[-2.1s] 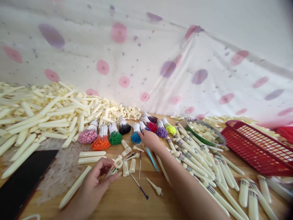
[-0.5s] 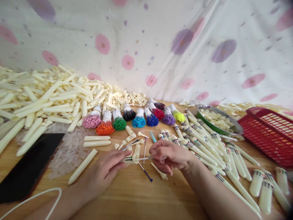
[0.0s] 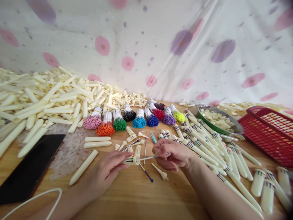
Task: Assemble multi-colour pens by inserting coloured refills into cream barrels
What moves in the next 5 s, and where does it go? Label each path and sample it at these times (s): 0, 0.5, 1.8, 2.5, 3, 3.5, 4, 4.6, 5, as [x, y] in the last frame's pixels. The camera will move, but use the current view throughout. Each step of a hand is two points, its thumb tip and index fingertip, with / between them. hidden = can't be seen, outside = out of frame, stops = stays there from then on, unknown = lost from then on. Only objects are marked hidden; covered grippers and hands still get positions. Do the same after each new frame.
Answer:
cream multi-colour pen barrel: [130, 161] [129, 160] [130, 160] [131, 160] [126, 161] [119, 161] [121, 159] stops
teal tweezers: [153, 138] [153, 138] [153, 138] [153, 138] [153, 138] [153, 138] [154, 137] [158, 135] [142, 157]
left hand: [123, 164]/[133, 154] [123, 163]/[133, 154] [125, 164]/[134, 154] [126, 165]/[135, 154] [123, 164]/[128, 155] [118, 159]/[121, 158] [117, 158]/[120, 157] [116, 159]/[121, 156] [118, 160]/[122, 156]
right hand: [159, 155]/[168, 157] [157, 155]/[166, 156] [154, 155]/[164, 157] [152, 157]/[161, 160] [143, 141]/[148, 161] [154, 165]/[156, 159] [157, 140]/[157, 141] [156, 137]/[151, 127] [147, 156]/[142, 156]

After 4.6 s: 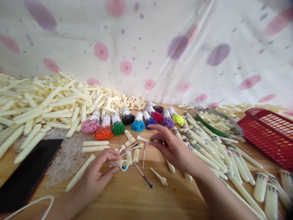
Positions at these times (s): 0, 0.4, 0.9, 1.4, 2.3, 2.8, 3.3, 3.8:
cream multi-colour pen barrel: [119, 164] [119, 164] [120, 165] [124, 167] [124, 163] [120, 156] stops
teal tweezers: [155, 140] [138, 162] [137, 165] [137, 165] [141, 157] [153, 149] stops
left hand: [114, 164]/[119, 161] [116, 165]/[120, 160] [117, 166]/[122, 161] [120, 169]/[129, 159] [121, 168]/[127, 157] [118, 160]/[120, 151] stops
right hand: [154, 141]/[149, 130] [145, 161]/[140, 160] [144, 161]/[139, 164] [143, 162]/[139, 163] [147, 154]/[145, 156] [150, 134]/[154, 134] [148, 123]/[150, 122] [156, 126]/[157, 130]

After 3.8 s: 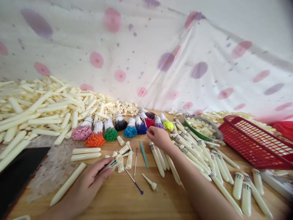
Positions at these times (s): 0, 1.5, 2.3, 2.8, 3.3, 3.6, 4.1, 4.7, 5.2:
cream multi-colour pen barrel: [112, 164] [118, 173] [119, 175] [117, 183] [114, 173] [115, 171] [116, 176] [118, 175] [121, 174]
teal tweezers: [144, 154] [144, 154] [144, 154] [146, 144] [155, 136] [150, 143] [134, 175] [134, 175] [135, 173]
left hand: [110, 168]/[113, 158] [112, 179]/[120, 168] [115, 180]/[122, 168] [115, 183]/[121, 177] [114, 175]/[117, 169] [112, 174]/[117, 167] [110, 173]/[116, 171] [113, 175]/[119, 170] [116, 177]/[124, 167]
right hand: [148, 132]/[149, 136] [153, 158]/[147, 162] [138, 153]/[142, 154] [147, 148]/[147, 146] [157, 139]/[158, 140] [154, 146]/[149, 145] [143, 176]/[142, 185] [141, 176]/[146, 188] [143, 168]/[143, 177]

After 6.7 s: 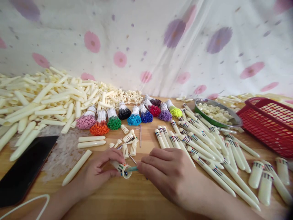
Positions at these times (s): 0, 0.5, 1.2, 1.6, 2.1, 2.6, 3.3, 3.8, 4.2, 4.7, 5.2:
cream multi-colour pen barrel: [121, 168] [121, 168] [119, 151] [118, 150] [119, 151] [119, 150] [121, 154] [123, 157] [124, 158] [125, 159] [119, 160]
teal tweezers: [133, 169] [140, 167] [144, 137] [146, 140] stops
red refill: hidden hidden hidden hidden hidden [156, 111] [152, 139] [145, 150] [144, 152] [142, 154] hidden
left hand: [121, 170]/[125, 165] [121, 171]/[124, 165] [117, 155]/[118, 148] [116, 155]/[119, 148] [117, 156]/[119, 150] [116, 154]/[119, 147] [117, 157]/[121, 149] [118, 160]/[124, 152] [120, 161]/[125, 153] [120, 162]/[126, 154] [116, 162]/[121, 155]
right hand: [145, 170]/[142, 174] [149, 159]/[145, 165] [147, 130]/[150, 128] [149, 106]/[151, 104] [149, 110]/[150, 111] [160, 113]/[164, 118] [169, 128]/[175, 136] [153, 144]/[161, 152] [150, 146]/[157, 154] [144, 149]/[151, 158] [137, 151]/[144, 155]

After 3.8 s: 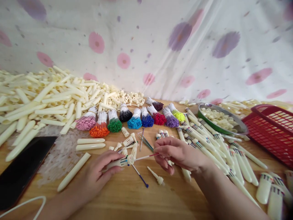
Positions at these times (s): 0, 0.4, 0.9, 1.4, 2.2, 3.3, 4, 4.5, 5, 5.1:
cream multi-colour pen barrel: [123, 162] [124, 163] [125, 165] [118, 165] [115, 160] [120, 163] [123, 165] [123, 167] [120, 167] [120, 166]
teal tweezers: [147, 144] [147, 144] [147, 144] [147, 144] [145, 145] [143, 160] [140, 163] [136, 167] [139, 171] [134, 173]
left hand: [117, 165]/[123, 157] [119, 166]/[125, 158] [119, 168]/[126, 159] [115, 167]/[120, 159] [112, 163]/[115, 156] [113, 166]/[123, 156] [116, 167]/[126, 159] [117, 169]/[126, 161] [116, 168]/[122, 163] [116, 167]/[122, 161]
right hand: [155, 151]/[164, 160] [151, 152]/[159, 161] [145, 156]/[153, 166] [137, 157]/[144, 161] [147, 171]/[151, 158] [150, 159]/[151, 161] [145, 160]/[150, 165] [141, 162]/[146, 171] [144, 174]/[140, 168] [142, 176]/[136, 168]

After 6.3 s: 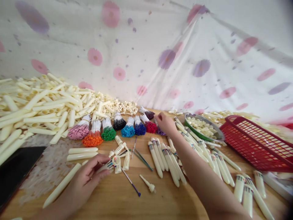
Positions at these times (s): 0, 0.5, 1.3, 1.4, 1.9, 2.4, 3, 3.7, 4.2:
dark brown refill: hidden hidden hidden hidden hidden hidden hidden [153, 114] [148, 129]
right hand: [154, 118]/[156, 121] [150, 112]/[151, 110] [147, 112]/[148, 111] [147, 113]/[148, 113] [146, 113]/[147, 112] [144, 115]/[145, 113] [146, 118]/[147, 117] [155, 121]/[158, 126] [160, 138]/[162, 147]

